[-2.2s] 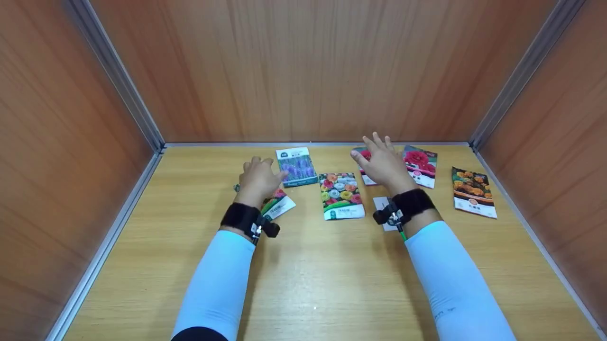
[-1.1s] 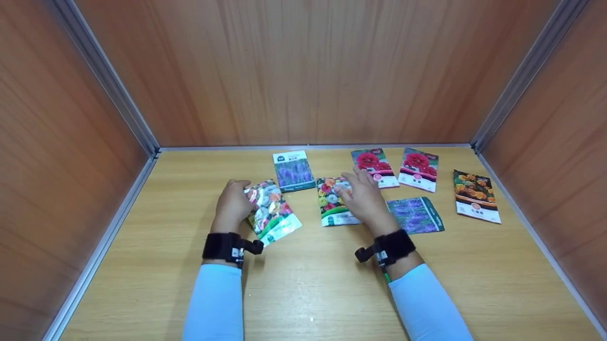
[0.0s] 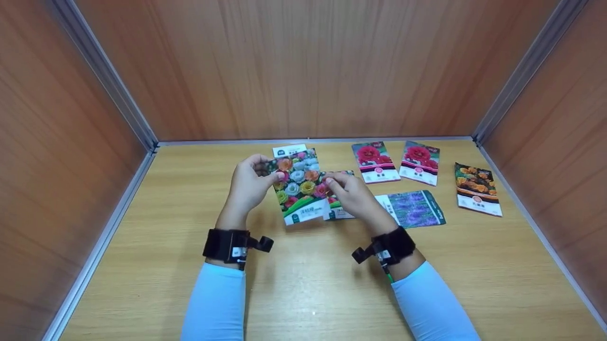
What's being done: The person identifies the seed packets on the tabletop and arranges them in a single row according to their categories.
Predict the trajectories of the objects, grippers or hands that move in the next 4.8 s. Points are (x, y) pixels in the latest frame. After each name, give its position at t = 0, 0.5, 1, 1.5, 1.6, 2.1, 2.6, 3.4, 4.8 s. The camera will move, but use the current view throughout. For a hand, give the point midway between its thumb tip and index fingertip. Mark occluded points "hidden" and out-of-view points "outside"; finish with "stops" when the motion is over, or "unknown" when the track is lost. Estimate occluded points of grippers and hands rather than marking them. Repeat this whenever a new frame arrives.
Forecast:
multicolored flower seed packet: (299, 187) (307, 181) (327, 163) (328, 159) (326, 155) (318, 150) (276, 163) (243, 186) (189, 167)
left hand: (274, 169) (281, 164) (300, 178) (303, 177) (302, 175) (296, 171) (249, 169) (231, 192) (206, 179)
right hand: (320, 178) (323, 187) (341, 171) (344, 165) (344, 164) (341, 169) (346, 185) (345, 208) (345, 208)

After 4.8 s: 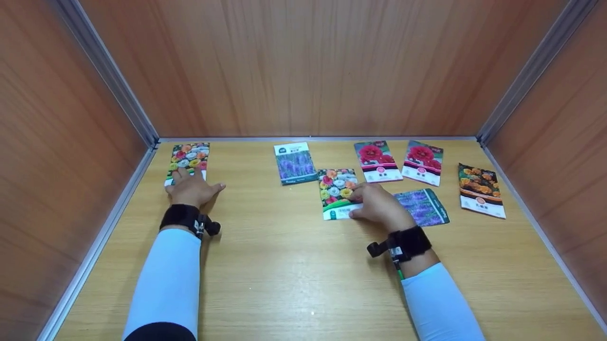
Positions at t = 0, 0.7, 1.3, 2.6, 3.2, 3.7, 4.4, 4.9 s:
multicolored flower seed packet: (340, 193) (340, 193) (340, 193) (323, 224) (276, 212) (245, 185) (230, 170) (228, 167)
left hand: (205, 176) (204, 181) (205, 180) (312, 233) (264, 217) (239, 194) stops
right hand: (345, 208) (345, 208) (344, 208) (332, 225) (333, 219) stops

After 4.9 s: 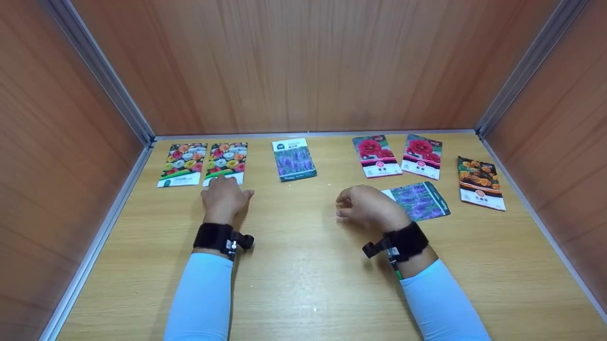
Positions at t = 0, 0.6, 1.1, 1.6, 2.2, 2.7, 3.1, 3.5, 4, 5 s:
lavender seed packet: (294, 159) (294, 159) (294, 159) (294, 159) (294, 159) (276, 161) (262, 160) stops
lavender seed packet: (414, 202) (414, 202) (414, 202) (414, 202) (414, 202) (414, 202) (414, 202) (411, 203) (409, 203) (346, 207)

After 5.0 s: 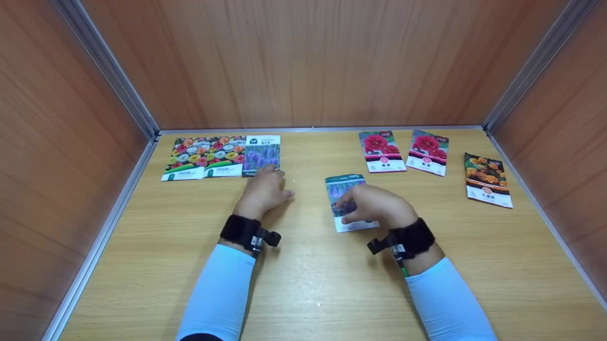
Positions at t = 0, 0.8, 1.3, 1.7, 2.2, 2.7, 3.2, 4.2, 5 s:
lavender seed packet: (351, 203) (337, 200) (330, 196) (332, 191) (328, 187) (322, 180) (313, 171) (300, 155) (299, 155)
left hand: (284, 183) (332, 218) (317, 209) (318, 202) (324, 200) (314, 193) (313, 197) (307, 182) (305, 181)
right hand: (335, 217) (343, 209) (344, 205) (345, 207) (336, 203) (332, 206) (348, 199) stops

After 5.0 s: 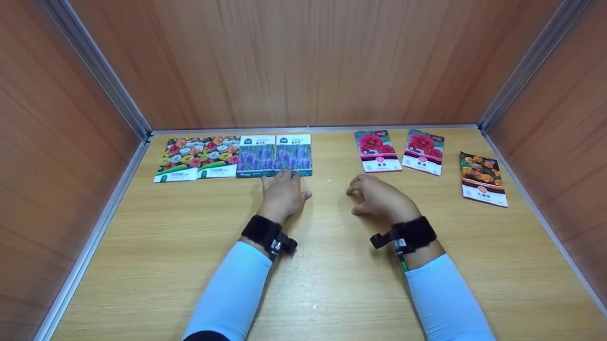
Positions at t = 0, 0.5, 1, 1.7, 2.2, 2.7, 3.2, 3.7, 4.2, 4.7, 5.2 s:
red flower seed packet: (377, 151) (377, 151) (377, 151) (377, 152) (377, 150) (360, 152) (340, 153) (333, 154) stops
right hand: (345, 205) (345, 205) (345, 204) (364, 179) (364, 176) (344, 180) (330, 179) stops

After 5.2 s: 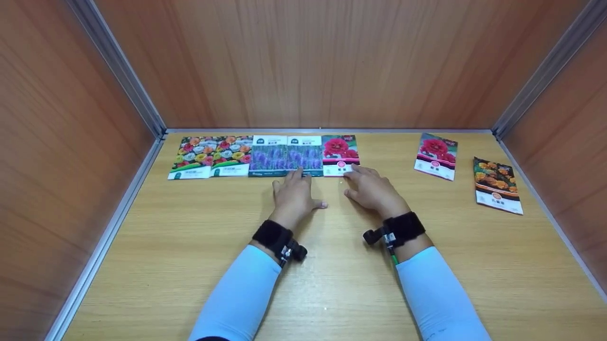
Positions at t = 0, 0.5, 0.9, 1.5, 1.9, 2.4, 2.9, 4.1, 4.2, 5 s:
red flower seed packet: (436, 156) (436, 156) (436, 156) (432, 153) (402, 152) (378, 154) stops
orange marigold seed packet: (497, 185) (497, 185) (497, 185) (497, 185) (497, 185) (497, 185) (497, 185) (497, 185) (497, 186) (433, 159)
right hand: (340, 183) (375, 170) (410, 168) (415, 176) (391, 176) (371, 180) (368, 180) (453, 173) (461, 180) (408, 173)

